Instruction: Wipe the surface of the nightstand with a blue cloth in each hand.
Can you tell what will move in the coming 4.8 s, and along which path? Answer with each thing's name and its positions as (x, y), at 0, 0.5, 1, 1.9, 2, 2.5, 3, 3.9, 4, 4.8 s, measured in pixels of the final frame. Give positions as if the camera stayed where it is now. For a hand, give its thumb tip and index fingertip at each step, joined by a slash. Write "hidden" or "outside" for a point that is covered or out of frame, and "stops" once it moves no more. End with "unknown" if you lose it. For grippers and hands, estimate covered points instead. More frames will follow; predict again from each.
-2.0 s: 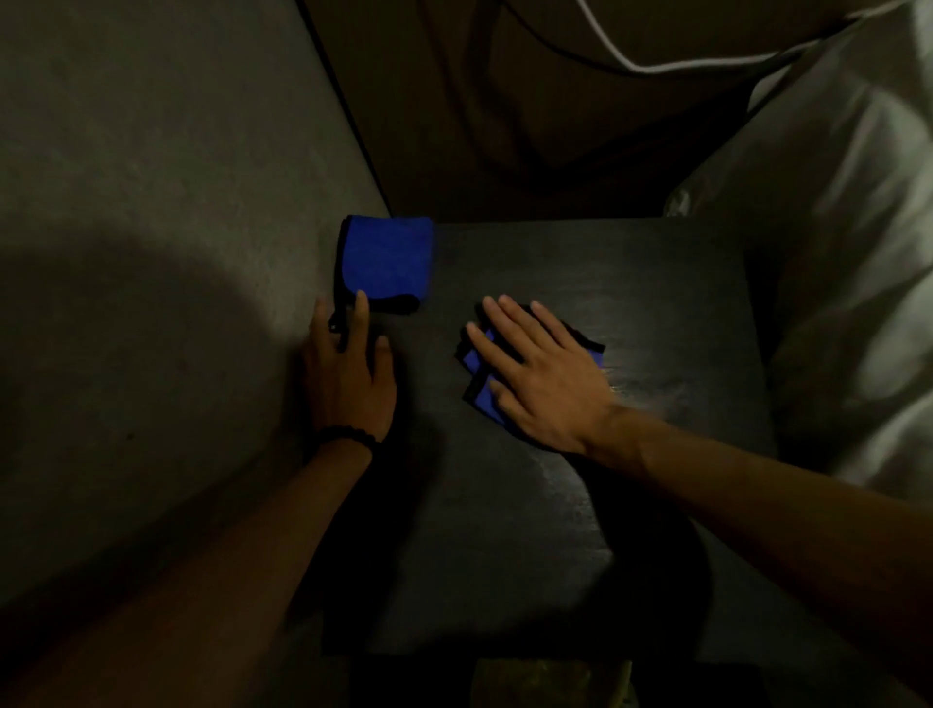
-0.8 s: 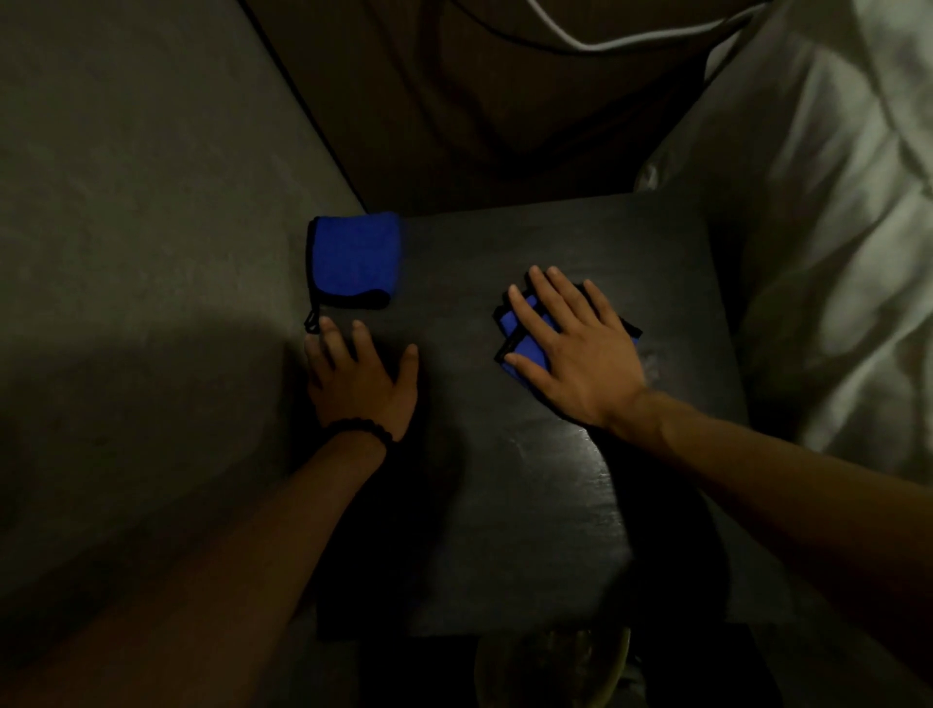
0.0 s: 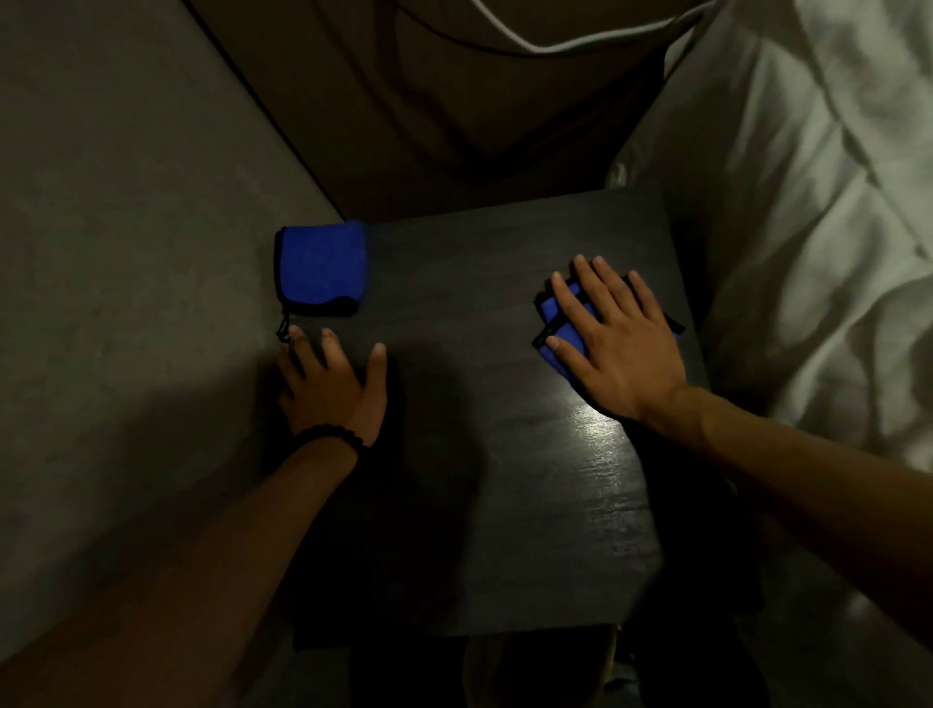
blue cloth with black trim: (604, 330) (644, 345) (656, 378) (578, 401) (564, 403) (489, 412) (442, 414) (406, 417) (391, 418) (338, 467)
left hand: (378, 348)/(325, 330) (391, 353)/(322, 333) (397, 356)/(324, 335) (387, 358)/(325, 338) (384, 359)/(323, 338) (367, 370)/(323, 337) (295, 357)/(278, 342) (303, 322)/(312, 334) (304, 319)/(312, 339) (308, 319)/(306, 354)
right hand: (550, 333)/(562, 274) (600, 336)/(624, 280) (610, 365)/(642, 311) (521, 390)/(547, 334) (510, 392)/(534, 335) (433, 406)/(454, 346) (386, 417)/(403, 357) (347, 417)/(382, 357) (333, 425)/(361, 363) (277, 481)/(314, 409)

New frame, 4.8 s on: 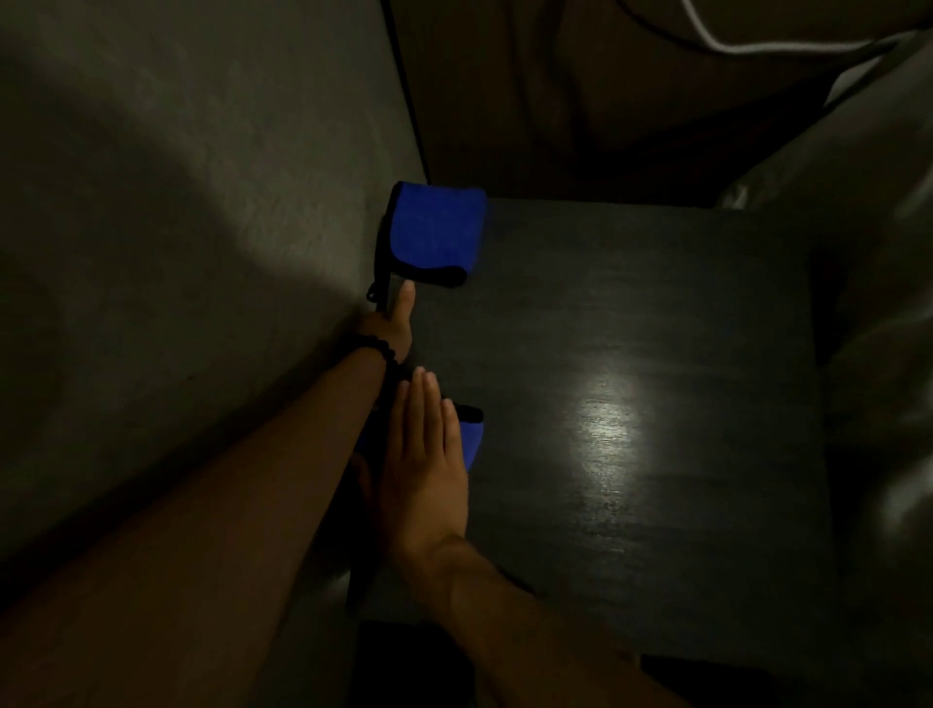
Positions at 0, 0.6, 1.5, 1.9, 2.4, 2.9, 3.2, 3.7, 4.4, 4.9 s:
blue cloth with black trim: (423, 442) (442, 481) (579, 481) (622, 474) (685, 473) (763, 481) (784, 492) (777, 521) (705, 416) (604, 488)
left hand: (408, 283)/(388, 318) (410, 281)/(400, 316) (399, 291)/(406, 332) (403, 292)/(407, 340) (400, 290)/(385, 318) (399, 288)/(370, 313) (399, 289)/(359, 318) (396, 292)/(399, 346) (404, 291)/(408, 341) (404, 291)/(411, 344)
right hand: (359, 444)/(409, 378) (398, 515)/(404, 430) (539, 496)/(555, 419) (581, 484)/(601, 410) (640, 473)/(669, 404) (720, 476)/(758, 413) (743, 483)/(791, 429) (731, 499)/(805, 467) (643, 432)/(690, 377) (618, 542)/(563, 492)

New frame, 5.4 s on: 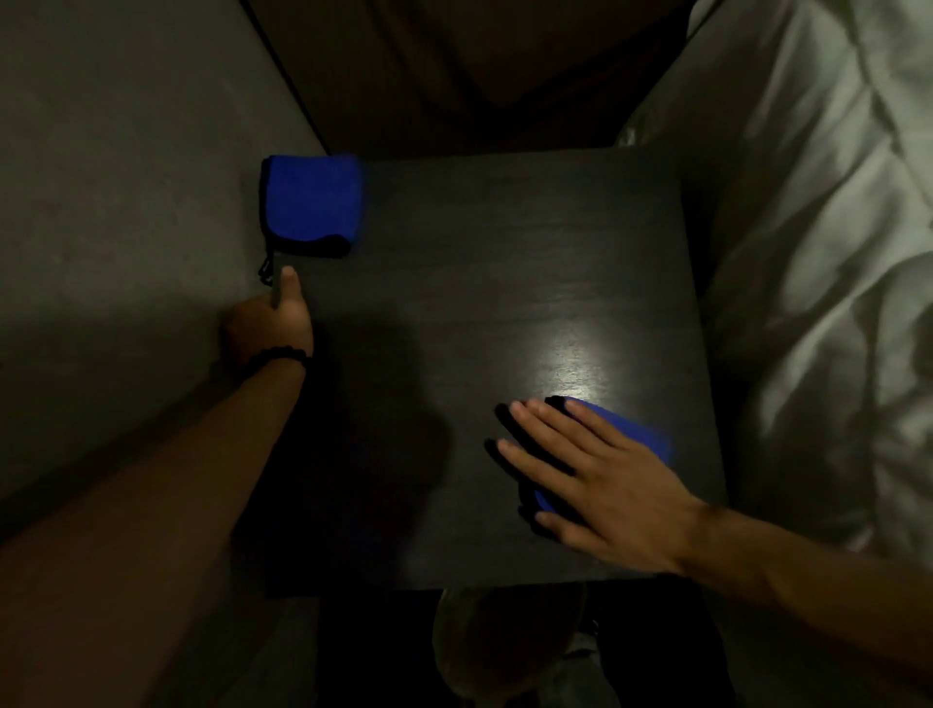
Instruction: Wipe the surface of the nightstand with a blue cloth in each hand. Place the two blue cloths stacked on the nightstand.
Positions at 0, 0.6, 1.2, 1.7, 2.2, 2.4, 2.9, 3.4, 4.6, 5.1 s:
blue cloth with black trim: (598, 460) (664, 500) (580, 521) (400, 526) (338, 529) (318, 528) (302, 532) (426, 562) (421, 193) (431, 205)
left hand: (284, 265)/(298, 322) (282, 266)/(297, 319) (283, 267)/(288, 318) (283, 268)/(297, 321) (274, 268)/(291, 313) (277, 268)/(292, 311) (279, 267)/(299, 319) (280, 268)/(295, 314) (414, 232)/(388, 160) (416, 212)/(380, 153)
right hand: (540, 506)/(510, 433) (617, 466)/(636, 409) (559, 537)/(546, 469) (373, 556)/(357, 485) (314, 554)/(297, 485) (293, 550)/(279, 484) (297, 586)/(267, 519) (440, 594)/(377, 558) (420, 189)/(441, 122) (446, 189)/(463, 160)

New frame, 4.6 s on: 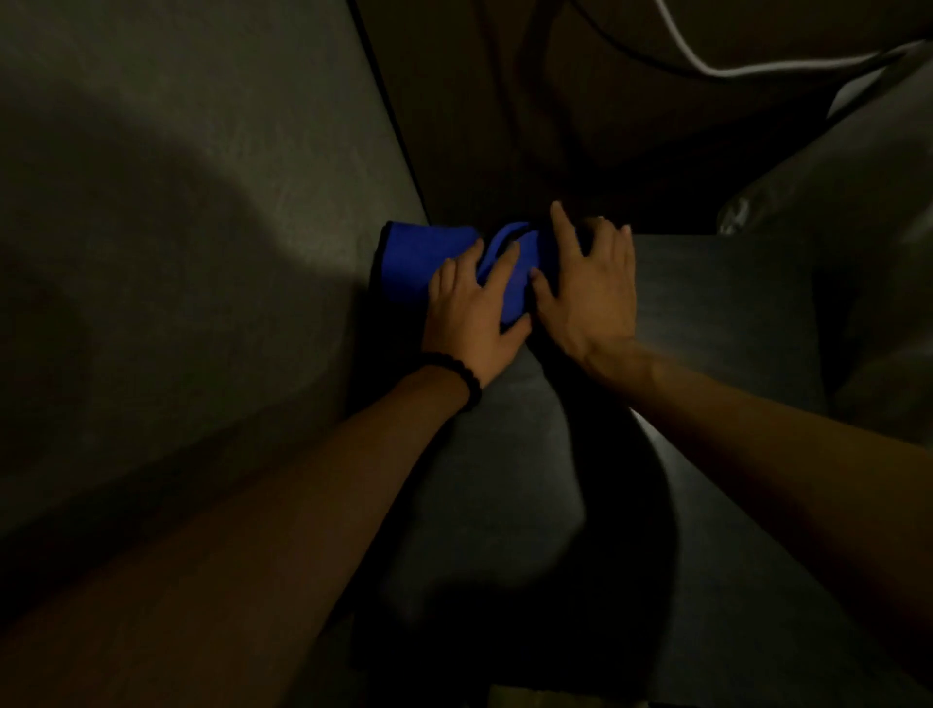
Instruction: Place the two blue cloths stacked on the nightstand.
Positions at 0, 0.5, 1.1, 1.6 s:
left hand: (526, 313)/(509, 242) (529, 293)/(501, 234) (475, 268)/(467, 218) (484, 260)/(461, 222)
right hand: (534, 269)/(564, 204) (560, 269)/(578, 238) (483, 277)/(486, 217) (491, 280)/(505, 228)

